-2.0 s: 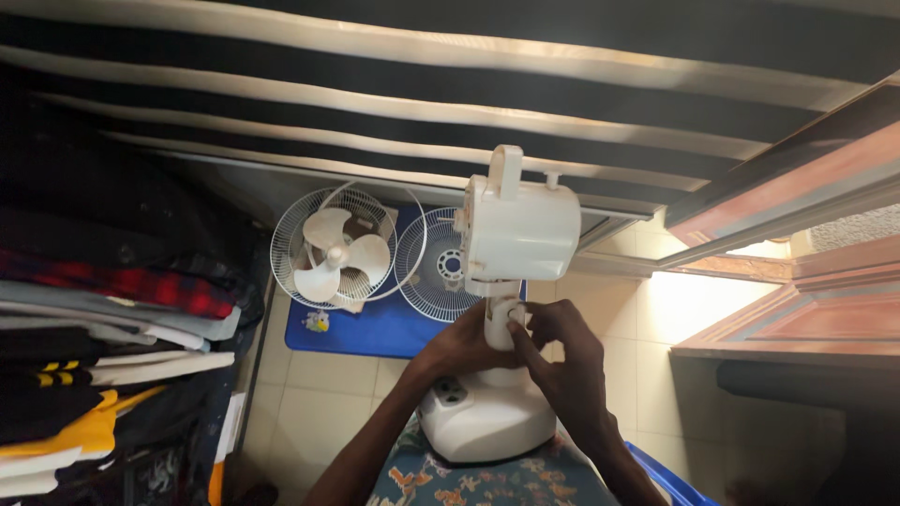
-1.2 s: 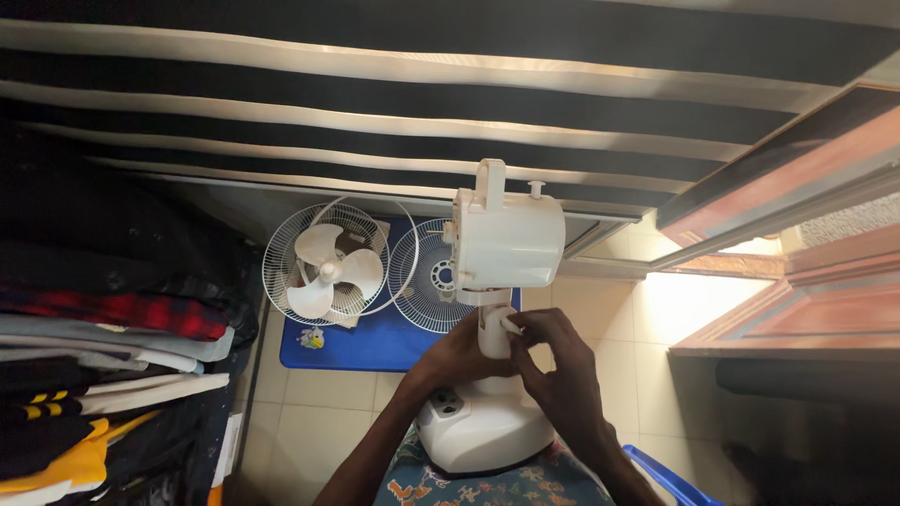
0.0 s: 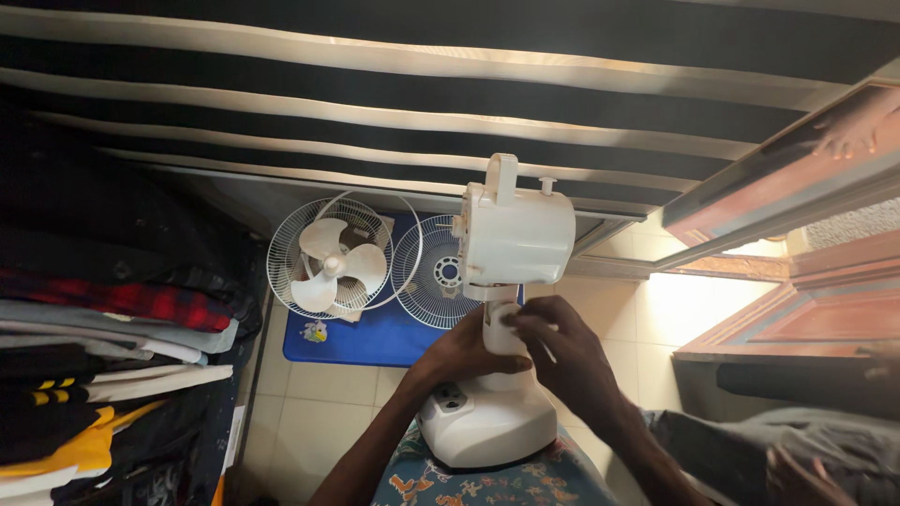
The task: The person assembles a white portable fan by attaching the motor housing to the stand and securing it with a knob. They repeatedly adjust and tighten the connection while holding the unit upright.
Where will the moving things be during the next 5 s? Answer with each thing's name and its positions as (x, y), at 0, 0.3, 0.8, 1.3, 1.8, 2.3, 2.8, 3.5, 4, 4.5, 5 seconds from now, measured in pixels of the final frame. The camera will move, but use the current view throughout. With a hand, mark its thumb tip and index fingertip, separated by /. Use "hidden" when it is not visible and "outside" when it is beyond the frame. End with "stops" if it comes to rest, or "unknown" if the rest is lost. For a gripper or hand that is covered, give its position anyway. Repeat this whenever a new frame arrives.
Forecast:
white knob with metal bolt: (510, 316) (510, 320) (511, 322) (516, 320) (513, 315) (516, 312) (518, 321) (532, 325) (501, 280) (498, 303) (509, 323)
left hand: (526, 370)/(523, 326) (521, 370)/(519, 318) (520, 370)/(518, 319) (521, 371)/(517, 312) (524, 367)/(514, 310) (523, 366)/(514, 309) (522, 368)/(513, 313) (519, 368)/(504, 311) (509, 365)/(497, 298) (517, 366)/(506, 315) (518, 368)/(508, 315)
right hand: (522, 340)/(509, 320) (514, 351)/(528, 308) (513, 349)/(528, 308) (509, 352)/(522, 302) (537, 340)/(502, 332) (548, 333)/(507, 317) (508, 344)/(514, 312) (538, 347)/(527, 319) (514, 301)/(495, 277) (503, 319)/(514, 292) (514, 333)/(523, 330)

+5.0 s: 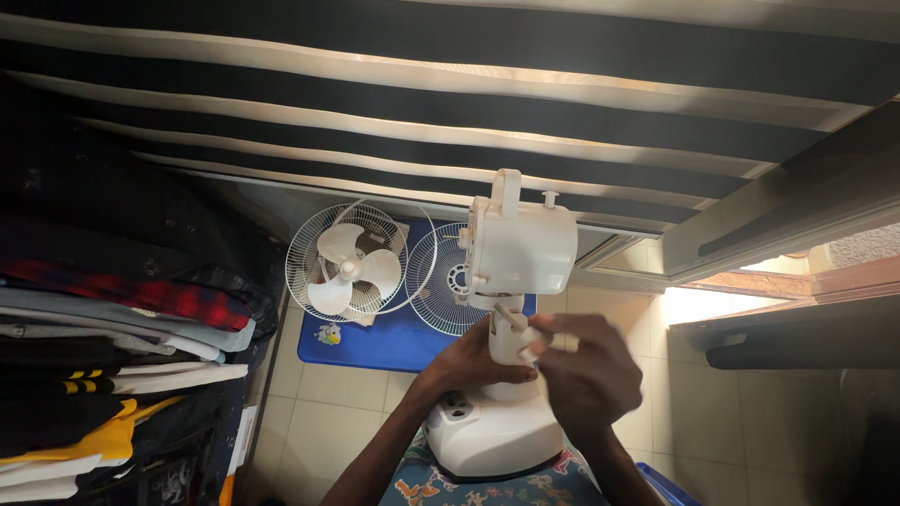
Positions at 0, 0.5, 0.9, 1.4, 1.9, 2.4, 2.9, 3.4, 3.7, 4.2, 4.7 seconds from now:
white fan stand with base: (498, 416) (490, 421) (497, 421) (503, 413) (488, 418) (505, 412) (507, 414) (507, 418) (504, 411) (489, 425) (481, 432)
white fan motor housing: (522, 247) (506, 250) (501, 248) (485, 244) (528, 252) (546, 258) (492, 249) (478, 213) (464, 206) (473, 209) (481, 236)
white knob with metal bolt: (525, 336) (587, 319) (565, 293) (500, 299) hidden hidden hidden hidden hidden hidden hidden
small white round plastic spacer: hidden hidden hidden hidden hidden hidden hidden (510, 305) (510, 292) (523, 286) (523, 320)
left hand: (528, 381)/(520, 327) (521, 379)/(516, 329) (526, 379)/(507, 329) (527, 369)/(498, 313) (524, 388)/(520, 335) (505, 366)/(479, 326) (467, 273)/(473, 250) (438, 243)/(463, 216) (419, 235)/(469, 216) (439, 230)/(487, 224) (464, 261)/(466, 246)
right hand: (529, 346)/(539, 344) (589, 324)/(567, 295) (573, 295)/(562, 290) (499, 291)/(490, 291) (515, 344)/(496, 319) (513, 346)/(520, 322) (494, 333)/(501, 307) (493, 350)/(498, 315) (493, 349)/(501, 328) (491, 341)/(507, 312) (508, 356)/(509, 316)

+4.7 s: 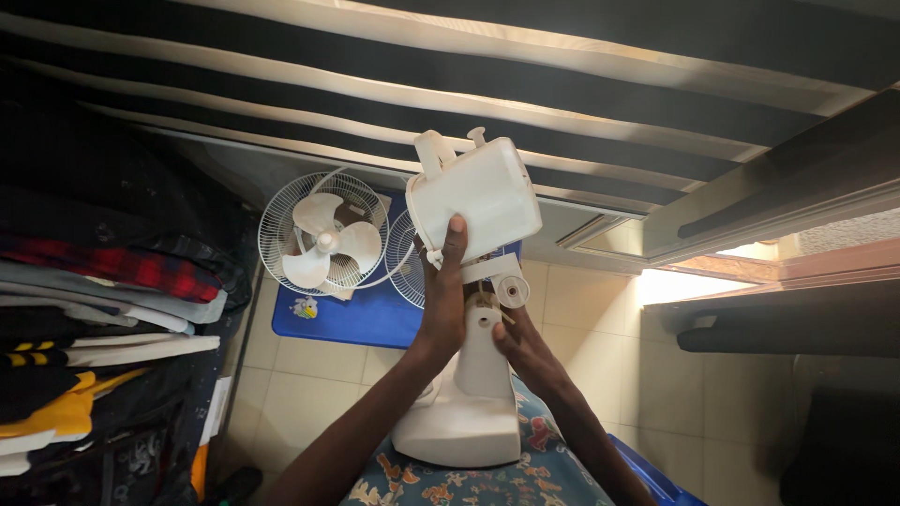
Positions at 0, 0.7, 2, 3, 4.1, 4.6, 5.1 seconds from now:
white fan motor housing: (472, 202) (483, 206) (459, 208) (456, 211) (451, 217) (384, 240) (385, 251)
small white round plastic spacer: (513, 291) (510, 293) (532, 272) (506, 271) (600, 305) (481, 267) hidden
left hand: (454, 227)/(456, 214) (477, 232)/(436, 217) (451, 233)/(427, 224) (473, 259)/(437, 214) (441, 235)/(421, 227) (372, 265)/(373, 257) (375, 274)/(373, 267)
right hand: (497, 327)/(499, 288) (511, 304)/(525, 292) (544, 271)/(541, 266) (512, 271)/(486, 270) (604, 305)/(593, 279) (481, 260)/(476, 260) (472, 267)/(456, 278)

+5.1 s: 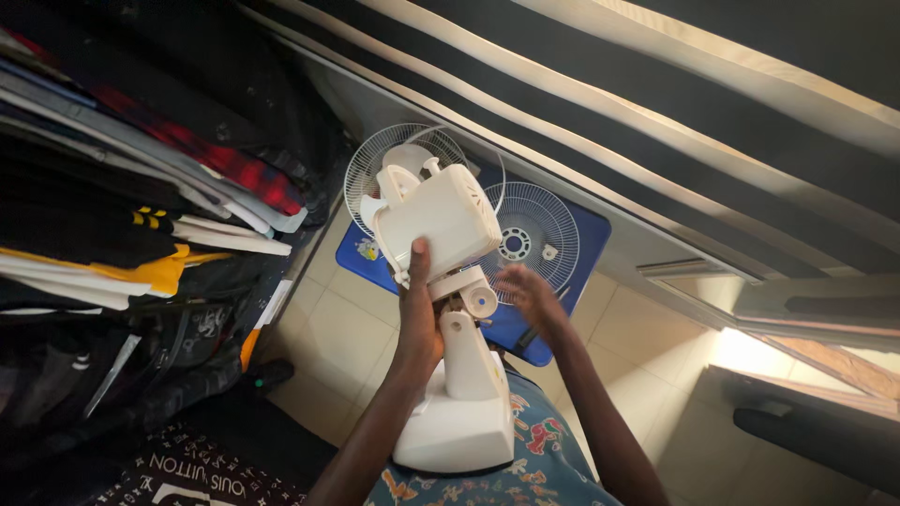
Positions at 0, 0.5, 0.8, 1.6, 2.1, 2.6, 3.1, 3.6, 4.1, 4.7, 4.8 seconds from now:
white fan stand with base: (461, 408) (429, 385) (443, 358) (434, 342) (441, 372) (455, 380) (450, 390) (453, 390) (461, 385) (443, 405) (444, 402)
white fan motor housing: (437, 226) (465, 190) (494, 142) (537, 121) (637, 245) (608, 243) (594, 278) (574, 260) (578, 271) (720, 275) (723, 277)
left hand: (417, 248)/(422, 236) (415, 209)/(477, 218) (427, 158)/(521, 206) (439, 138)/(548, 179) (574, 326)/(538, 124) (559, 315)/(523, 138) (549, 331)/(530, 180) (535, 301)/(520, 194) (546, 335)/(516, 193) (512, 207)/(587, 176) (530, 223)/(606, 202)
right hand: (523, 267)/(503, 271) (432, 340)/(451, 317) (429, 322)/(480, 289) (436, 322)/(493, 299) (489, 346)/(532, 293) (513, 347)/(521, 310) (495, 354)/(496, 321) (530, 327)/(525, 300) (549, 328)/(543, 306) (575, 359)/(552, 348) (579, 363)/(551, 349)

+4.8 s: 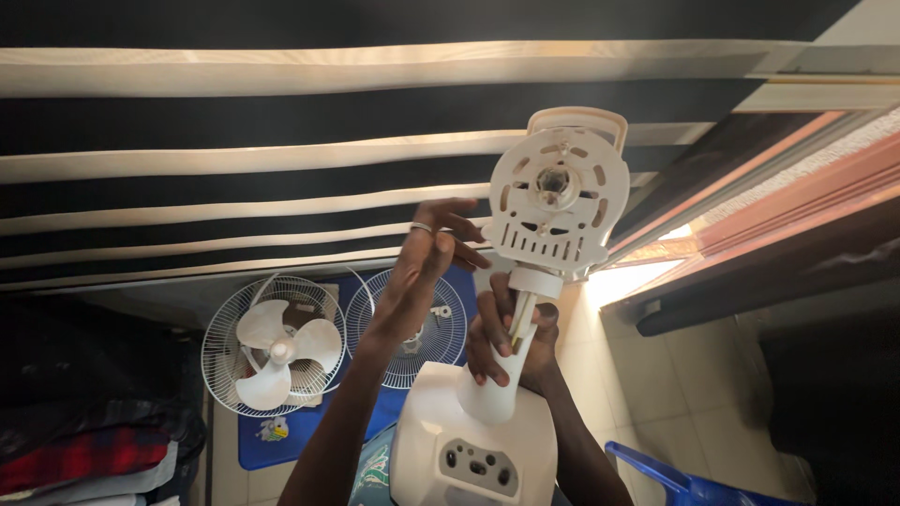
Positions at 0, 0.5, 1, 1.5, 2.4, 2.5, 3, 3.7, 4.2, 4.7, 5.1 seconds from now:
white fan stand with base: (481, 424) (483, 424) (476, 431) (474, 429) (478, 428) (479, 430) (475, 436) (483, 447) stops
white fan motor housing: (560, 194) (574, 196) (507, 200) (514, 208) (534, 216) (539, 220) (511, 231) (544, 228) (532, 229) stops
left hand: (437, 240)/(466, 204) (442, 327)/(480, 255) (457, 205)/(501, 205) (463, 253)/(454, 142) (445, 248)/(450, 160) (411, 216)/(452, 158) (427, 144)/(502, 144) (467, 440)/(462, 404) outside/(487, 471) outside/(481, 471) outside/(479, 474)
right hand: (536, 309)/(513, 320) (550, 320)/(522, 327) (512, 314)/(481, 332) (497, 297)/(467, 311) (501, 287)/(486, 305) (508, 289)/(487, 308) (487, 298)/(477, 319) (516, 295)/(498, 321) (503, 291)/(485, 314) (511, 297)/(486, 316) (511, 298)/(489, 318)

